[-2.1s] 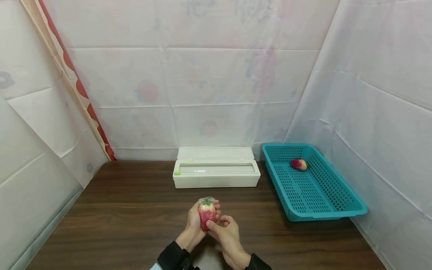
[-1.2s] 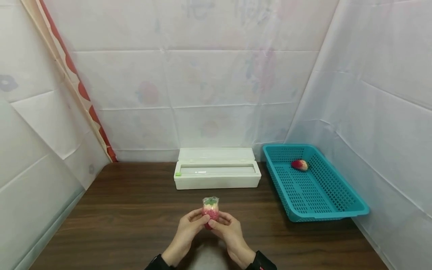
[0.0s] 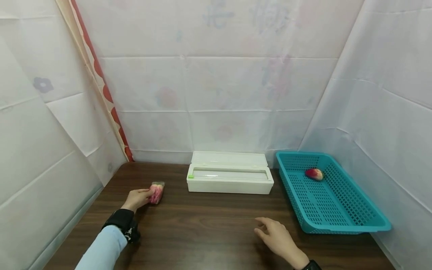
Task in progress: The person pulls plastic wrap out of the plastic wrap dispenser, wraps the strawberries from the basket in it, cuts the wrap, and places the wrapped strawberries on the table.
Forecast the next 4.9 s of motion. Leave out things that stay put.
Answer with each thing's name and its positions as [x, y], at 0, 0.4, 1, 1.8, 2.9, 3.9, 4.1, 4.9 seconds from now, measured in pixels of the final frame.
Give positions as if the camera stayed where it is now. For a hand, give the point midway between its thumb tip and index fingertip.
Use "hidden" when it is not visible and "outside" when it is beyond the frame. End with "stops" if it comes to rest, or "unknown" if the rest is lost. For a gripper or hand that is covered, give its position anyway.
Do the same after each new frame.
clear plastic wrap sheet: hidden hidden hidden [230, 178] [231, 177] [230, 176] [231, 175] [231, 168]
left hand: [144, 192] [145, 192] [151, 175] [195, 178] [196, 177] [196, 175] [196, 174] [194, 162]
right hand: [248, 228] [248, 229] [250, 218] [254, 179] [258, 181] [255, 177] [257, 176] [262, 165]

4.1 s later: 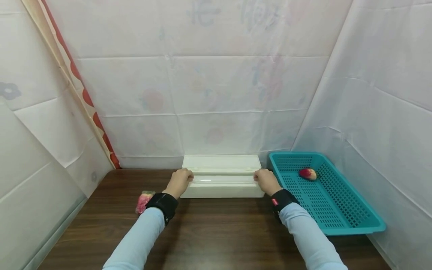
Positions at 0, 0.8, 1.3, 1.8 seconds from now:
clear plastic wrap sheet: [223, 180] [224, 172] [224, 166] hidden
left hand: [187, 180] [184, 167] [183, 156] unknown
right hand: [251, 179] [256, 168] [257, 157] unknown

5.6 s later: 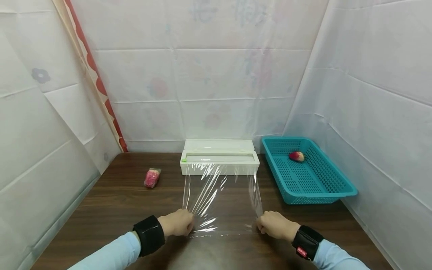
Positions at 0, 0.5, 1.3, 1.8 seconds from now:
left hand: [180, 232] [179, 235] [180, 233] [198, 220]
right hand: [257, 233] [258, 233] [259, 234] [263, 185]

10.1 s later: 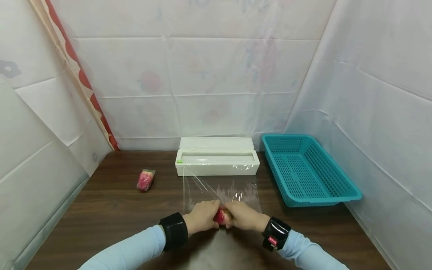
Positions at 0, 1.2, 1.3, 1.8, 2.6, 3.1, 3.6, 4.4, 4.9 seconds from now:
red and cream strawberry: [222, 217] [221, 215] [221, 215] [225, 214] [225, 210] [224, 208] [223, 208] [219, 204] [219, 203]
left hand: [212, 220] [178, 215] [176, 212] [216, 217] [221, 212] [221, 208] [219, 204] [206, 208] [190, 208]
right hand: [218, 221] [218, 216] [217, 215] [217, 216] [219, 209] [222, 212] [219, 210] [219, 207] [219, 206]

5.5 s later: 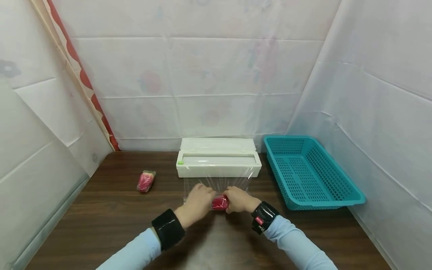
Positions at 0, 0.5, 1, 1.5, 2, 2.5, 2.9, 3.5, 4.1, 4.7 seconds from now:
red and cream strawberry: [220, 202] [223, 200] [223, 199] [221, 197] [220, 194] [222, 192] [222, 191] [221, 187] stops
clear plastic wrap sheet: [219, 185] [219, 183] [219, 183] [218, 181] [218, 179] [218, 177] [218, 177] [218, 175] stops
left hand: [204, 200] [216, 204] [216, 202] [214, 199] [211, 195] [215, 196] [216, 193] [216, 187] [214, 185] [213, 183]
right hand: [220, 207] [218, 204] [219, 201] [219, 197] [216, 192] [217, 188] [218, 187] [217, 189] [218, 187] [220, 184]

